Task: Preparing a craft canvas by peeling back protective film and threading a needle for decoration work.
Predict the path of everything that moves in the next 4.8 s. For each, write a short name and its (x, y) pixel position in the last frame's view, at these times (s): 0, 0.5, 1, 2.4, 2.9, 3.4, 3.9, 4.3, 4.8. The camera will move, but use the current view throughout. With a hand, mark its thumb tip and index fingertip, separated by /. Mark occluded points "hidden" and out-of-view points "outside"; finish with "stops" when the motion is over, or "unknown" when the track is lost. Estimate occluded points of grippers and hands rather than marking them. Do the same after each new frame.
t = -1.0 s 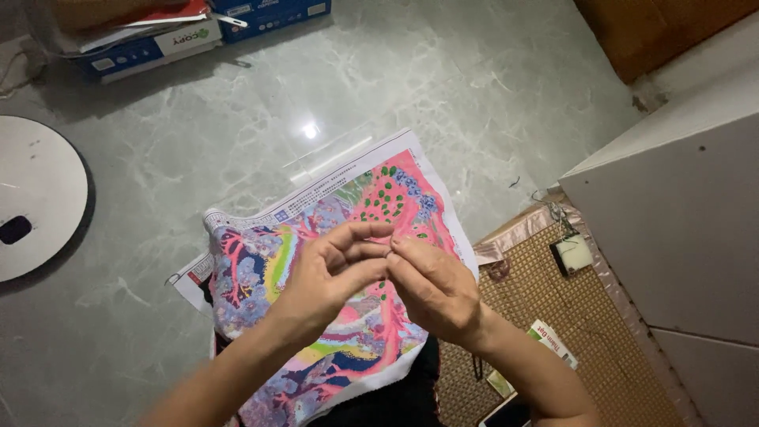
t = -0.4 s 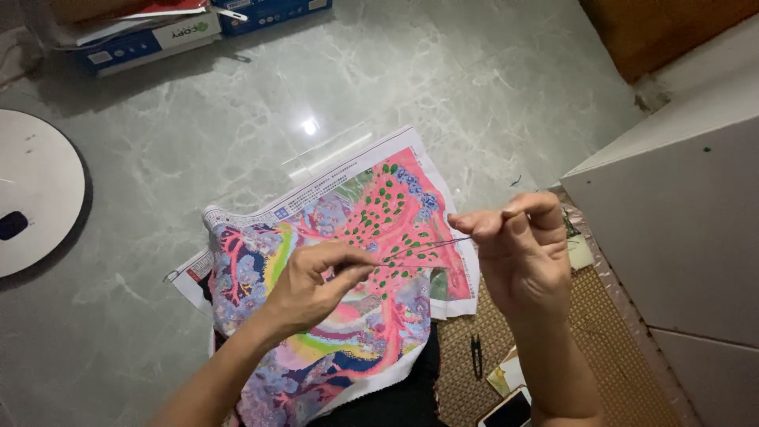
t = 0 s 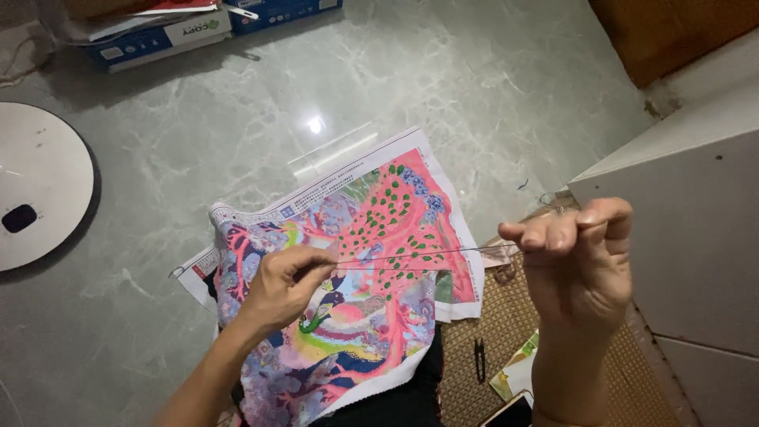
dark embroidery thread with needle: (421, 253) (422, 256) (354, 290) (372, 287) (346, 286) (343, 329) (359, 303) (362, 304) (372, 307)
left hand: (330, 270)/(338, 264) (242, 298)/(248, 296) (318, 312)/(323, 308) (305, 339)/(311, 338) (250, 359)/(257, 359) (337, 328)/(338, 332) (339, 346)/(349, 347) (369, 339)/(379, 319) (373, 320)/(374, 305)
right hand: (602, 234)/(591, 223) (707, 217)/(716, 228) (416, 282)/(394, 258) (423, 235)/(421, 233) (428, 218)/(427, 216) (344, 335)/(328, 312) (372, 298)/(371, 298) (389, 303)/(388, 304) (379, 315)/(377, 315)

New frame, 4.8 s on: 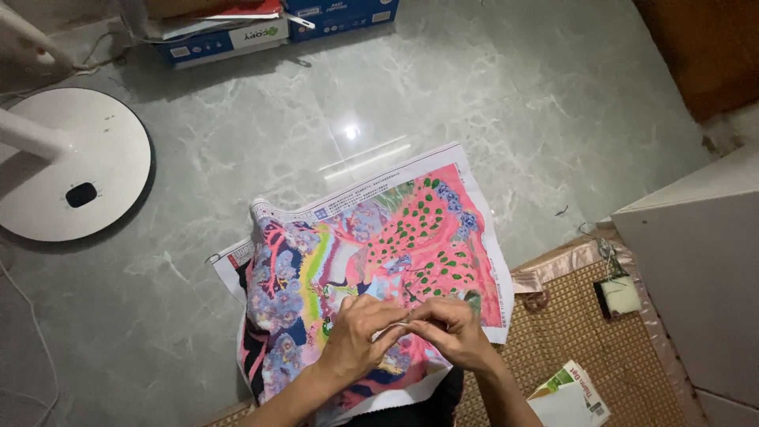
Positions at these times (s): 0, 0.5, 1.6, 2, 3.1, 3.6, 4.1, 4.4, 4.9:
dark embroidery thread with needle: (406, 318) (398, 316) (394, 325) (393, 323) (404, 295) (343, 329) (385, 340) (380, 291) (453, 279)
left hand: (405, 330)/(407, 315) (396, 326)/(400, 323) (399, 339)/(374, 343) (395, 338)/(372, 341) (273, 287)/(255, 275) (143, 316)/(124, 316) (131, 344)/(118, 340) (136, 290)/(130, 277) (449, 232)/(468, 223)
right hand: (411, 326)/(410, 326) (405, 333)/(403, 331) (404, 328)/(405, 332) (402, 325)/(403, 331) (582, 295)/(600, 292) unknown

